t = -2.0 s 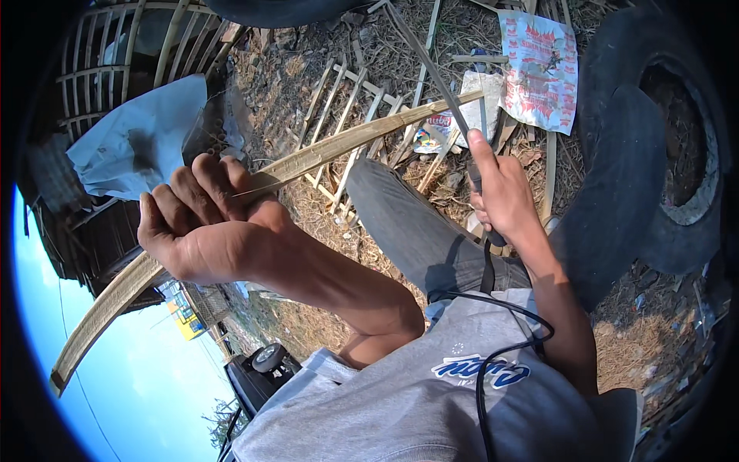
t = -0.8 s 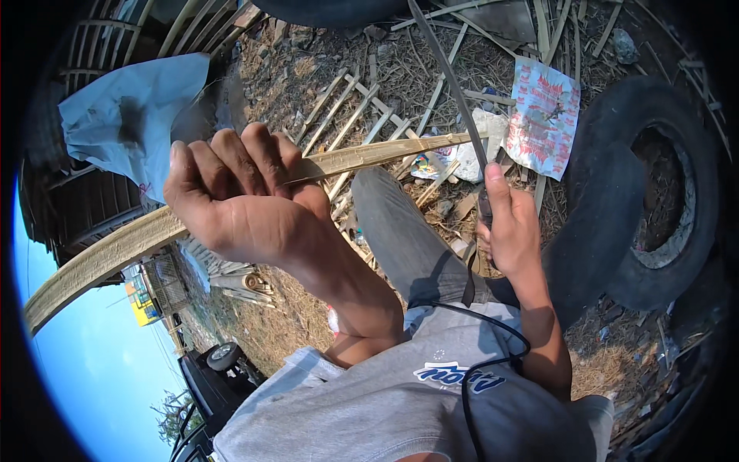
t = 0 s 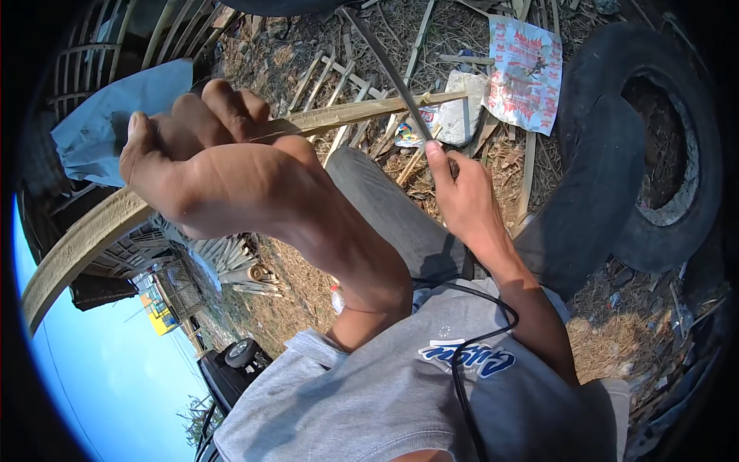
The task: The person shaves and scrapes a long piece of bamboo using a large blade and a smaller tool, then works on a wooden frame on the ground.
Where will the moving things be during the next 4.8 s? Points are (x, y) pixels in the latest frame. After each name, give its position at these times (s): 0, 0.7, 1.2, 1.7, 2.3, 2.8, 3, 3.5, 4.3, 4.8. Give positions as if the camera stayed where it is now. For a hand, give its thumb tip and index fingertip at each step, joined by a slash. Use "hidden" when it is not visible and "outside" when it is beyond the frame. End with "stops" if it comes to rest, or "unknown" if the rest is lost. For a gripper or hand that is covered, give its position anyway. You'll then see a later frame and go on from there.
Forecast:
long bamboo strip: (303, 122) (296, 130) (295, 128) (284, 124) (298, 147) (289, 134) (275, 139) (198, 178) outside (435, 54)
machete with black handle: (413, 110) (418, 91) (383, 108) (375, 106) (447, 115) (453, 117) (475, 118) (474, 113) outside (485, 78)
left hand: (141, 120)/(187, 159) (122, 150)/(171, 182) (125, 144)/(169, 176) (128, 152)/(167, 176) (137, 179)/(170, 210) (133, 161)/(170, 190) (149, 169)/(187, 188) (155, 175)/(188, 159) unknown
right hand: (443, 140)/(450, 177) (438, 117)/(439, 166) (407, 141)/(419, 175) (396, 148)/(412, 177) (451, 134)/(458, 164) (460, 138)/(466, 162) (479, 139)/(485, 164) (483, 129)/(480, 157) (412, 65)/(425, 63) (447, 95)/(450, 108)

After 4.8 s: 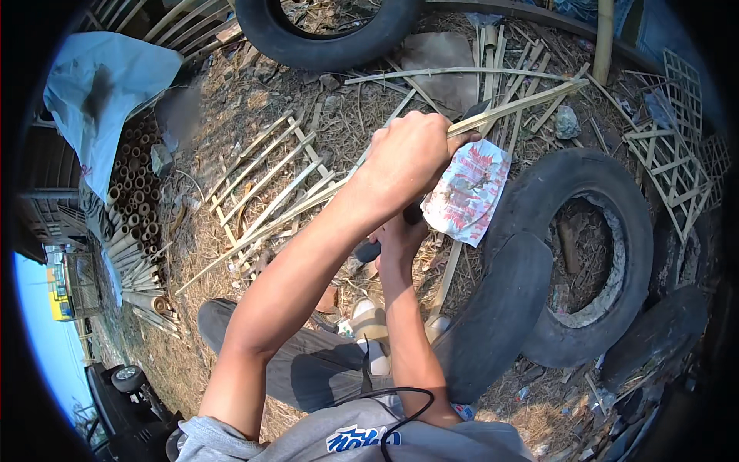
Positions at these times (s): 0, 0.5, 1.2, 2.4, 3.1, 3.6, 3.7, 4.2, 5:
long bamboo strip: (398, 154) (247, 279) (218, 213) (262, 146) (261, 126) (250, 178) (252, 178) (247, 187) (249, 191)
machete with black handle: (433, 185) (385, 203) (380, 212) (401, 218) (389, 229) (394, 220) (389, 222) (374, 223) (393, 223)
left hand: (469, 141)/(431, 151) (351, 222)/(323, 235) (196, 348)/(155, 328) (270, 115)/(282, 164) (296, 133)/(302, 154) (281, 153)/(292, 188) (282, 156)/(292, 189) (283, 163)/(290, 195) (280, 168)/(290, 199)
right hand: (393, 193)/(392, 205) (360, 195)/(376, 208) (370, 187)/(369, 194) (408, 237)/(396, 265) (387, 246)/(385, 262) (390, 244)/(382, 265) (389, 244)/(383, 266) (378, 243)/(373, 264) (389, 237)/(381, 265)

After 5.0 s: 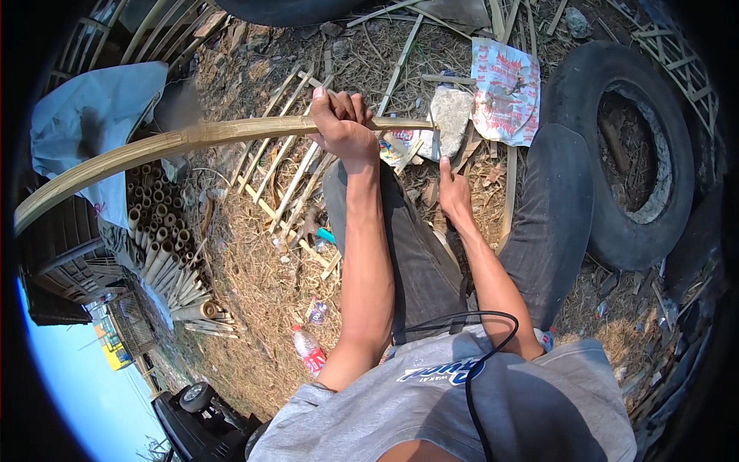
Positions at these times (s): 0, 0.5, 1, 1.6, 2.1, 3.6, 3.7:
long bamboo strip: (283, 126) (284, 129) (287, 121) (310, 98) (324, 123) (309, 167) (307, 169)
machete with black handle: (440, 144) (434, 139) (422, 134) (435, 132) (437, 137) (436, 131) (435, 127)
left hand: (314, 90)/(333, 123) (311, 91)/(330, 123) (319, 85)/(337, 115) (349, 74)/(360, 102) (364, 87)/(380, 118) (330, 113)/(356, 140) (326, 114)/(353, 141)
right hand: (441, 159)/(439, 193) (437, 152)/(432, 181) (432, 150)/(426, 178) (442, 151)/(440, 184) (449, 154)/(445, 185) stops

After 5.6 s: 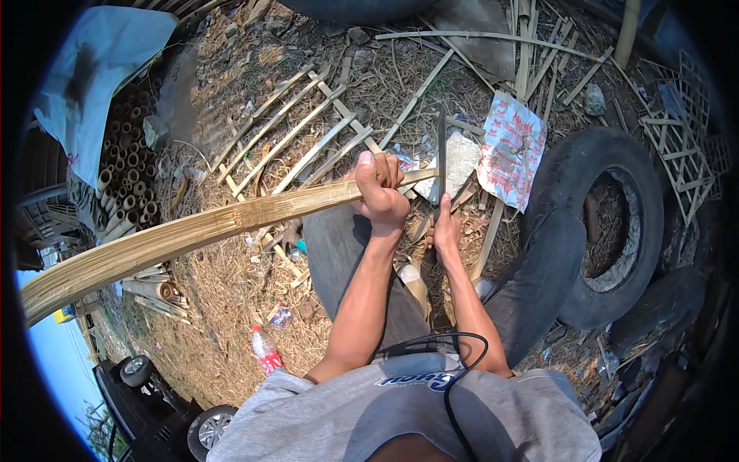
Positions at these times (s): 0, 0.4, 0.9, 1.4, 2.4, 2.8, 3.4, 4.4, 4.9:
long bamboo strip: (323, 196) (323, 192) (321, 191) (327, 198) (319, 200) (328, 195) (335, 190) (337, 199) (358, 223)
machete with black handle: (442, 173) (444, 183) (447, 184) (443, 186) (446, 166) (440, 181) (435, 181) (434, 187) (446, 183)
left hand: (361, 152)/(372, 185) (364, 150)/(375, 183) (367, 152)/(377, 185) (370, 152)/(379, 184) (362, 154)/(375, 187) (375, 150)/(384, 183) (381, 145)/(387, 181) (391, 153)/(397, 187) (401, 166)/(405, 200)
right hand: (449, 193)/(437, 224) (453, 203)/(443, 231) (450, 202)/(446, 233) (450, 204)/(443, 234) (445, 208)/(430, 229) (447, 207)/(435, 235) (443, 205)/(438, 239) (441, 206)/(436, 233) (452, 202)/(443, 232)

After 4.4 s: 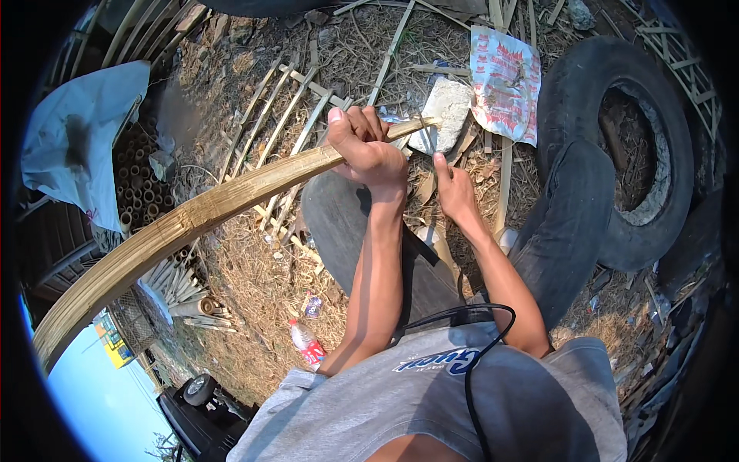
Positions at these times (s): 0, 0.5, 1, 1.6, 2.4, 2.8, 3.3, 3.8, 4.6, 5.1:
long bamboo strip: (296, 169) (324, 188) (323, 192) (325, 182) (303, 177) (312, 189) (254, 165) (278, 187) (347, 252) (326, 219)
machete with black handle: (430, 139) (442, 132) (447, 106) (428, 130) (420, 132) (440, 133) (453, 117) (423, 124) (436, 147) (435, 139)
left hand: (337, 108)/(360, 141) (353, 118)/(373, 153) (349, 121)/(367, 156) (350, 115)/(367, 150) (331, 119)/(352, 149) (352, 123)/(369, 157) (320, 129)/(325, 115) (273, 130)/(339, 173) (318, 200)/(374, 221) (286, 211)/(346, 232)
right hand: (440, 157)/(446, 188) (454, 151)/(451, 185) (454, 146)/(455, 188) (452, 155)/(451, 193) (437, 157)/(443, 189) (448, 151)/(443, 184) (461, 131)/(452, 167) (442, 150)/(441, 190) (453, 169)/(464, 205) (448, 163)/(462, 193)

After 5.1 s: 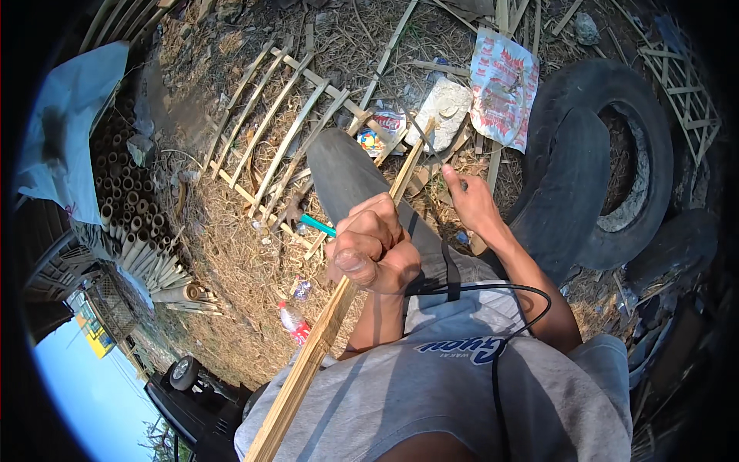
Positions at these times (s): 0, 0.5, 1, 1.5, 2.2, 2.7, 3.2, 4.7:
long bamboo strip: (360, 256) (337, 239) (342, 238) (317, 198) (314, 192) (307, 189) (318, 189) (340, 207)
machete with black handle: (430, 146) (413, 170) (411, 163) (413, 144) (415, 148) (425, 139) (433, 136) (437, 136)
left hand: (333, 259)/(371, 260) (285, 260)/(337, 253) (288, 264)/(337, 259) (251, 193)/(308, 214) (242, 185)/(304, 211) (234, 176)/(294, 203) (243, 176)/(305, 206) (274, 195)/(325, 214)
right hand: (442, 172)/(451, 195) (435, 192)/(447, 221) (438, 183)/(450, 213) (431, 166)/(434, 193) (430, 174)/(432, 200) (439, 163)/(435, 195) (444, 153)/(435, 186) (448, 145)/(429, 169)

